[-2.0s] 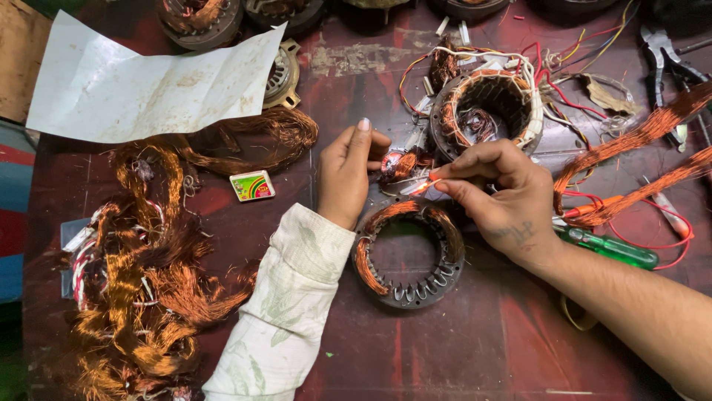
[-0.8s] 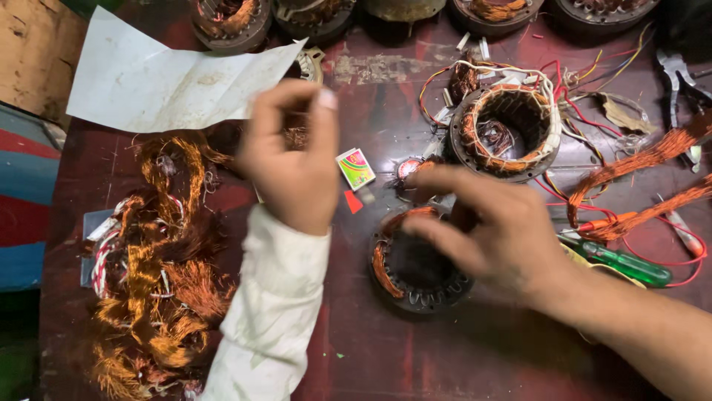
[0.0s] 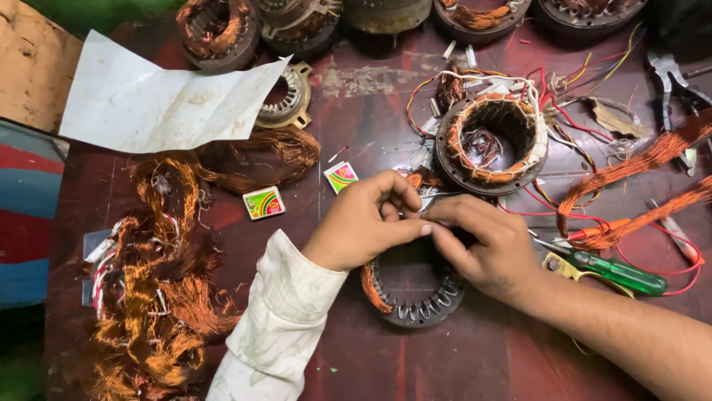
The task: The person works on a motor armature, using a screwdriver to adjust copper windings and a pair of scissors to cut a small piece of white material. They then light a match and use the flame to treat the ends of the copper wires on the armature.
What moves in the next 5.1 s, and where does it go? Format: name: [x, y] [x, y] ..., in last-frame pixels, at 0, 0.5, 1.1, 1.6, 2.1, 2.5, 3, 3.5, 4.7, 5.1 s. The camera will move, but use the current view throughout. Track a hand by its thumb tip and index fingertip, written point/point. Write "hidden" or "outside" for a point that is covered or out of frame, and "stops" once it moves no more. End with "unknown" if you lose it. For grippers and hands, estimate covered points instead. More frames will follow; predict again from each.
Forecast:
small stator ring with partial copper windings: [414, 278] [415, 276] [417, 273] [432, 267] [417, 269] [422, 267] [421, 266] [419, 266] [415, 272] [413, 271]
left hand: [425, 230]/[416, 208] [412, 228]/[413, 178] [379, 184]/[339, 109] [468, 295]/[454, 254] [464, 291]/[439, 273] [468, 290]/[443, 271] [465, 288]/[439, 274] [463, 290]/[439, 275] [458, 296]/[437, 281] [455, 295]/[437, 281]
right hand: [435, 228]/[432, 213] [433, 231]/[431, 220] [437, 228]/[438, 218] [491, 183]/[487, 174] [483, 297]/[478, 273] [489, 280]/[486, 259] [500, 279]/[510, 256] [501, 279]/[494, 250] [484, 286]/[492, 275] [507, 328]/[513, 314]

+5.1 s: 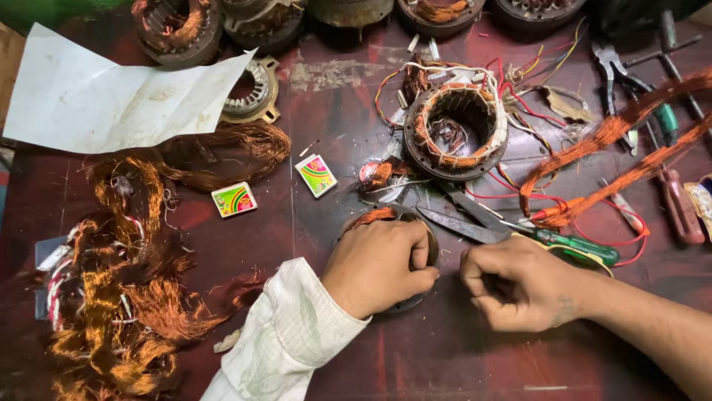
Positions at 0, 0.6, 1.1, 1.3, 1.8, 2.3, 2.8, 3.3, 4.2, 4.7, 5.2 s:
orange continuity tester with red wire and probe: [626, 211] [626, 211] [626, 211] [626, 211] [626, 211] [626, 211] [626, 211] [708, 184] [606, 209] [627, 242] [684, 373]
long looped copper wire coil: [617, 150] [617, 150] [617, 150] [617, 150] [617, 150] [617, 150] [617, 150] [617, 150] [688, 104] [615, 130] [615, 130]
left hand: [431, 276]/[414, 265] [434, 276]/[414, 264] [441, 280]/[418, 267] [439, 277]/[417, 264] [433, 278]/[403, 272] [422, 306]/[405, 269] [371, 293]/[384, 281] [387, 308]/[387, 268] [402, 265]/[399, 256] [393, 262]/[389, 254] [453, 345]/[436, 319]
right hand: [481, 305]/[486, 291] [454, 276]/[464, 266] [458, 279]/[463, 266] [458, 278]/[462, 266] [519, 275]/[518, 265] outside [655, 187]/[670, 180] [680, 184]/[695, 177] [592, 215]/[593, 159] [622, 256]/[613, 226] [652, 386]/[632, 352]

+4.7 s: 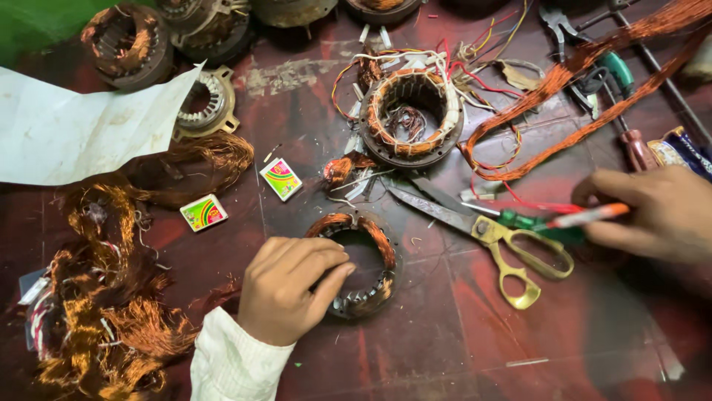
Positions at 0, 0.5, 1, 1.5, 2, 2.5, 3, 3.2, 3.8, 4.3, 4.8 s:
orange continuity tester with red wire and probe: [590, 215] [634, 352] [486, 381] [538, 273] [484, 225] [430, 250] [312, 393] [322, 389] [327, 376] [314, 381] [314, 383]
left hand: [347, 266]/[340, 260] [395, 348]/[371, 326] [462, 385]/[456, 377] outside/[386, 400] outside/[284, 396] [286, 388]/[281, 381] [350, 370]/[319, 342] [349, 361]/[337, 343] [341, 357]/[328, 333] [335, 356]/[328, 344] [336, 356]/[322, 342]
right hand: [590, 228]/[579, 199] [607, 364]/[590, 330] [485, 391]/[479, 380] [543, 301]/[511, 271] [508, 226]/[485, 218] [439, 261]/[424, 248] [491, 256]/[469, 241] [496, 252]/[475, 237] [461, 257]/[457, 244] [423, 269]/[424, 255] [419, 276]/[421, 259]

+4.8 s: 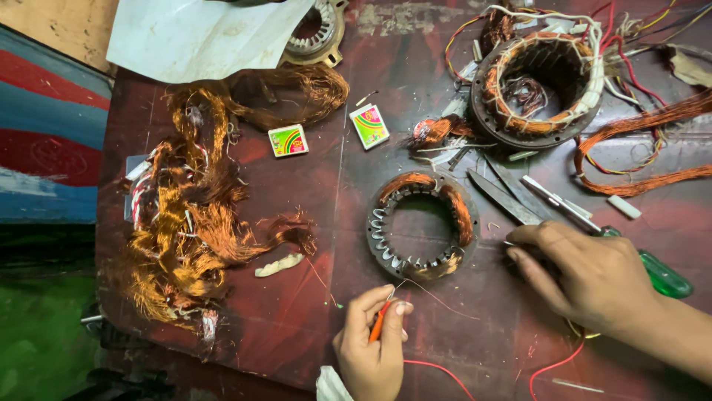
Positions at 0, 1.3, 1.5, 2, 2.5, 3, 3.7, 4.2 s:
orange continuity tester with red wire and probe: [378, 323] [371, 283] [368, 284] [375, 290] stops
left hand: [398, 305]/[387, 287] [396, 277]/[393, 268] [396, 277]/[393, 266] [404, 283]/[397, 269] stops
right hand: [511, 257]/[520, 240] [556, 252]/[552, 229] [558, 249]/[554, 231] [562, 248]/[552, 235] [566, 256]/[557, 238] [575, 252]/[574, 246] [562, 252]/[562, 242] [560, 245]/[566, 242]

